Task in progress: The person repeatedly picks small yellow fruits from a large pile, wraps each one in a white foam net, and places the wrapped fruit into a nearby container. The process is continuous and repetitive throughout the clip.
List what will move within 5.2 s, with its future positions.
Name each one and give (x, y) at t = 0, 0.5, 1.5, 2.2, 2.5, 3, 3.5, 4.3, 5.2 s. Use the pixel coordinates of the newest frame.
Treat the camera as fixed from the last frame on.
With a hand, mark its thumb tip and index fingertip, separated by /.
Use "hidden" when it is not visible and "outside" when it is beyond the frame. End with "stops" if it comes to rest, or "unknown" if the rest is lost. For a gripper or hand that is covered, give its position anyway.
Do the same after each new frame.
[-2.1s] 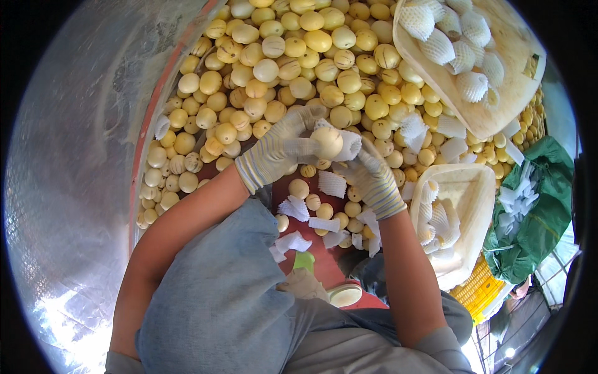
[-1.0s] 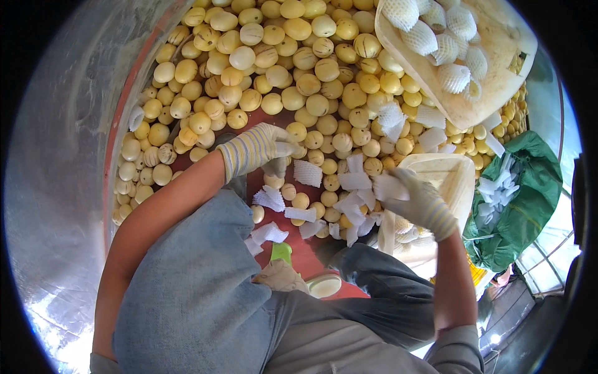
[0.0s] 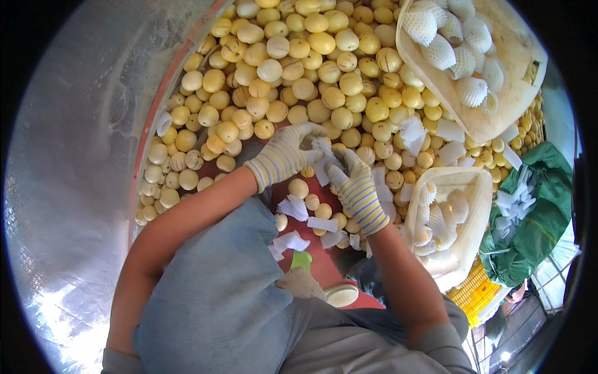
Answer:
yellow fruit: (350, 83) (350, 83) (353, 81) (314, 128) (319, 137) (308, 155) hidden hidden hidden
white foam net: (324, 161) (325, 162) (307, 170) (334, 133) (335, 139) (309, 155) (441, 214) (447, 200) (447, 200)
white foam net: hidden hidden hidden hidden hidden (381, 193) (381, 193) (338, 167) (323, 145)
left hand: (322, 156)/(324, 136) (319, 165)/(329, 144) (307, 162)/(309, 155) (314, 131)/(324, 110) (320, 146)/(328, 115) (297, 158)/(303, 141) (318, 154)/(316, 151) (333, 164)/(335, 145) (309, 143)/(313, 124)
right hand: (330, 168)/(332, 154) (334, 156)/(334, 145) (348, 92)/(364, 71) (358, 135)/(353, 115) (343, 146)/(334, 124) (312, 174)/(318, 134) (431, 223)/(439, 200) (344, 176)/(352, 165) (330, 155)/(332, 143)

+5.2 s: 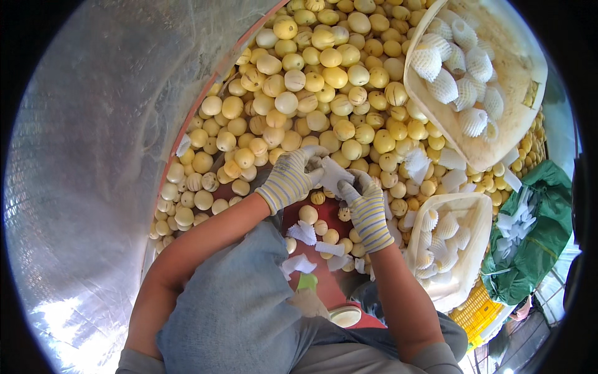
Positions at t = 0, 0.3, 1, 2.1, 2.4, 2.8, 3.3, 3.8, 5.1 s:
white foam net: (335, 177) (336, 177) (336, 196) (341, 188) (339, 185) (322, 177) (455, 250) (457, 241) (457, 241)
white foam net: (329, 249) (329, 249) (329, 249) (329, 249) (329, 249) (329, 249) (329, 249) (330, 248) (321, 179)
left hand: (321, 173)/(325, 154) (324, 177)/(326, 155) (269, 132)/(259, 115) (318, 168)/(336, 153) (319, 171)/(332, 157) (330, 192)/(329, 160) (329, 189)/(330, 182) (324, 189)/(324, 181) (319, 178)/(321, 159)
right hand: (340, 184)/(342, 173) (344, 182)/(345, 172) (331, 198)/(331, 190) (350, 184)/(333, 158) (338, 186)/(344, 164) (324, 197)/(332, 165) (450, 255)/(456, 243) (337, 252)/(344, 246) (327, 238)/(336, 223)

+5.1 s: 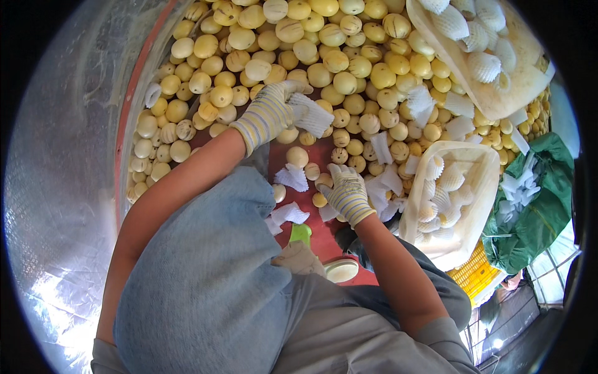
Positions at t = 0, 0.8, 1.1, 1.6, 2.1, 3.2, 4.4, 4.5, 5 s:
yellow fruit: (324, 181) (325, 116) (323, 114) (324, 120) (329, 139) hidden hidden hidden hidden
white foam net: (310, 114) (345, 126) (353, 119) (348, 120) (336, 137) hidden hidden hidden hidden
white foam net: (292, 177) (292, 177) (292, 177) (292, 177) (292, 177) (328, 141) (324, 136) (324, 133) (327, 123)
white foam net: hidden hidden hidden hidden hidden (350, 136) (314, 153) stops
left hand: (308, 114)/(310, 94) (319, 110)/(329, 100) (314, 112)/(336, 89) (324, 128)/(327, 93) (336, 140)/(337, 122) (322, 125)/(318, 118) (318, 141)/(318, 126) (315, 141)/(315, 126) (320, 130)/(323, 105)
right hand: (320, 184)/(330, 168) (325, 137)/(345, 95) (365, 128)/(346, 102) (336, 135)/(350, 108) (339, 164)/(343, 122) (347, 151)/(346, 145) (322, 151)/(324, 143) (323, 148)/(326, 138) (325, 137)/(320, 128)

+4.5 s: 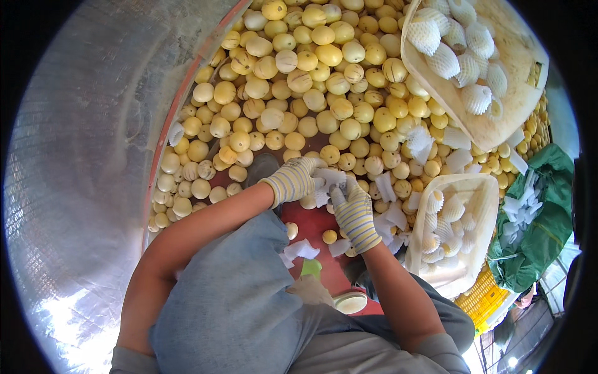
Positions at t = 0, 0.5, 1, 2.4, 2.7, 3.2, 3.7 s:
yellow fruit: (239, 141) (239, 141) hidden (319, 159) (318, 163) hidden hidden
white foam net: (331, 178) (333, 169) (334, 187) (335, 160) (321, 163) (462, 229) (465, 227)
left hand: (324, 184)/(323, 169) (328, 175)/(331, 150) (246, 129)/(246, 107) (323, 165)/(324, 135) (319, 159)/(317, 158) (313, 153)/(316, 152) (313, 154)/(312, 154)
right hand: (331, 190)/(333, 181) (332, 180)/(328, 172) (330, 185)/(326, 179) (333, 171)/(342, 146) (338, 169)/(345, 137) (457, 234)/(461, 224) (323, 209)/(331, 189)

